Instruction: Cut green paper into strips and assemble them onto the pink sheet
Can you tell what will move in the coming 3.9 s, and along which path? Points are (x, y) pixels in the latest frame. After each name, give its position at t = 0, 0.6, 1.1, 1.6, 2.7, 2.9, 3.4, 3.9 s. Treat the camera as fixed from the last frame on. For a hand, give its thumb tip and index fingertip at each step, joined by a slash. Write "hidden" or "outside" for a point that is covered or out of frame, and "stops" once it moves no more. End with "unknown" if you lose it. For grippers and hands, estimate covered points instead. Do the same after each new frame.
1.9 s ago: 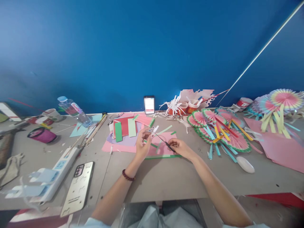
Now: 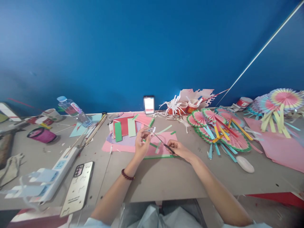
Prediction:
black-handled scissors: (164, 144) (163, 143) (162, 142) (163, 144) (177, 132) (180, 131) stops
thin roll of white tape: (146, 136) (145, 136) (145, 138) (144, 138) (152, 141) (157, 146) (159, 147) (152, 141)
short pale green paper strip: (153, 130) (152, 131) (153, 129) (151, 129) (158, 135) (164, 141) (167, 142) (181, 127)
left hand: (151, 135)/(147, 129) (151, 134)/(148, 131) (151, 134)/(150, 134) (151, 133)/(150, 135) (157, 139)/(157, 140) (160, 144)/(162, 146) (162, 145)/(165, 145) (156, 138)/(158, 139)
right hand: (164, 148)/(168, 149) (163, 146)/(166, 147) (164, 147)/(166, 144) (162, 146)/(165, 146) (175, 137)/(174, 137) (167, 141)/(164, 140) (169, 141)/(171, 143) (179, 133)/(181, 130)

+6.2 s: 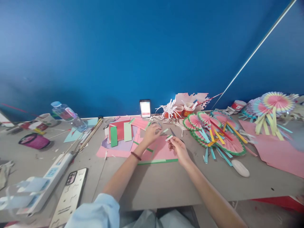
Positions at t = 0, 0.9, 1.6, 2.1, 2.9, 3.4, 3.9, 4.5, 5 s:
black-handled scissors: (173, 134) (173, 134) (173, 134) (173, 134) (173, 134) (173, 134) (174, 140) (161, 144) (151, 150)
short pale green paper strip: (169, 138) (162, 144) (165, 145) (164, 145) (163, 146) (163, 146) (157, 142) (154, 139) (152, 137)
right hand: (170, 139)/(169, 143) (165, 145)/(162, 144) (166, 144)/(168, 136) (166, 145)/(170, 137) (164, 146)/(167, 138) (166, 145)/(167, 138) (179, 143)/(181, 144) (165, 145)/(166, 145) (157, 156)/(159, 151)

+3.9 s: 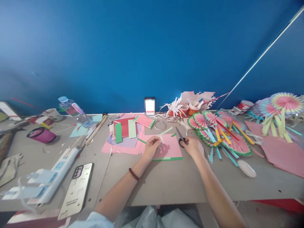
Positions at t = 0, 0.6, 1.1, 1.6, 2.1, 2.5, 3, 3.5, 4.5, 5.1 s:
black-handled scissors: (181, 138) (173, 140) (165, 146) stops
short pale green paper strip: (161, 139) (159, 136) (157, 134) (158, 135) (157, 134) (157, 135) stops
left hand: (162, 140)/(160, 142) (160, 138)/(158, 140) (157, 136)/(156, 137) (159, 137)/(157, 138) (158, 136)/(157, 137) stops
right hand: (183, 141)/(184, 143) (170, 143)/(171, 143) (162, 153)/(164, 149) (161, 153)/(164, 150) stops

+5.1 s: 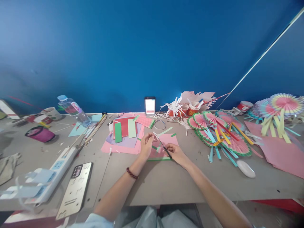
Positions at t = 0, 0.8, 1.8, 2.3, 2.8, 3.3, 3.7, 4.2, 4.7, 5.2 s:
black-handled scissors: (163, 146) (163, 146) (163, 147) (162, 147) (163, 147) (163, 147) (163, 147) (163, 147) (166, 145) (174, 139)
right hand: (161, 151)/(166, 151) (160, 151)/(166, 152) (160, 153)/(166, 153) (160, 153)/(165, 153) (161, 152)/(166, 153) (160, 153)/(166, 153) (161, 153)/(166, 153) (160, 152)/(166, 153) (162, 148)/(167, 150) (176, 144)/(178, 145)

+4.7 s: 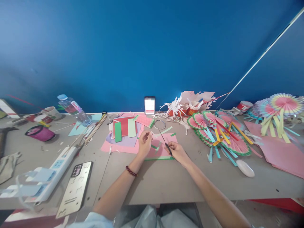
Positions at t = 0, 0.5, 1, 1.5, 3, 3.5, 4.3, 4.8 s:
black-handled scissors: (166, 144) (174, 139) (172, 142) (169, 140) stops
short pale green paper strip: (152, 134) (153, 134) (157, 135) (163, 139) (168, 142) (168, 142) (168, 142) (166, 141)
short pale green paper strip: (157, 148) (157, 148) (157, 148) hidden hidden hidden (161, 145) (167, 149)
left hand: (153, 132)/(152, 136) (152, 132)/(153, 136) (156, 134)/(155, 136) (160, 138)/(159, 141) (162, 144)/(162, 145) (160, 144)/(161, 145) (160, 145)/(163, 147) (165, 140)/(163, 142)
right hand: (162, 147)/(167, 150) (175, 143)/(177, 145) (174, 146)/(176, 146) (167, 143)/(166, 143) (169, 142)/(170, 144) (168, 143)/(169, 144) (168, 143)/(170, 144) (166, 145)/(167, 147)

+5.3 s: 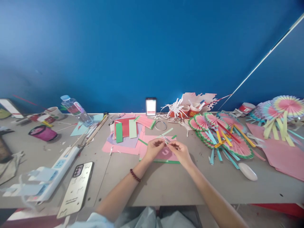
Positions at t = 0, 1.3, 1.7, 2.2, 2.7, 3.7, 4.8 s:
short pale green paper strip: (165, 144) (167, 145) (168, 145) (166, 144) (167, 145) (170, 149) (167, 147)

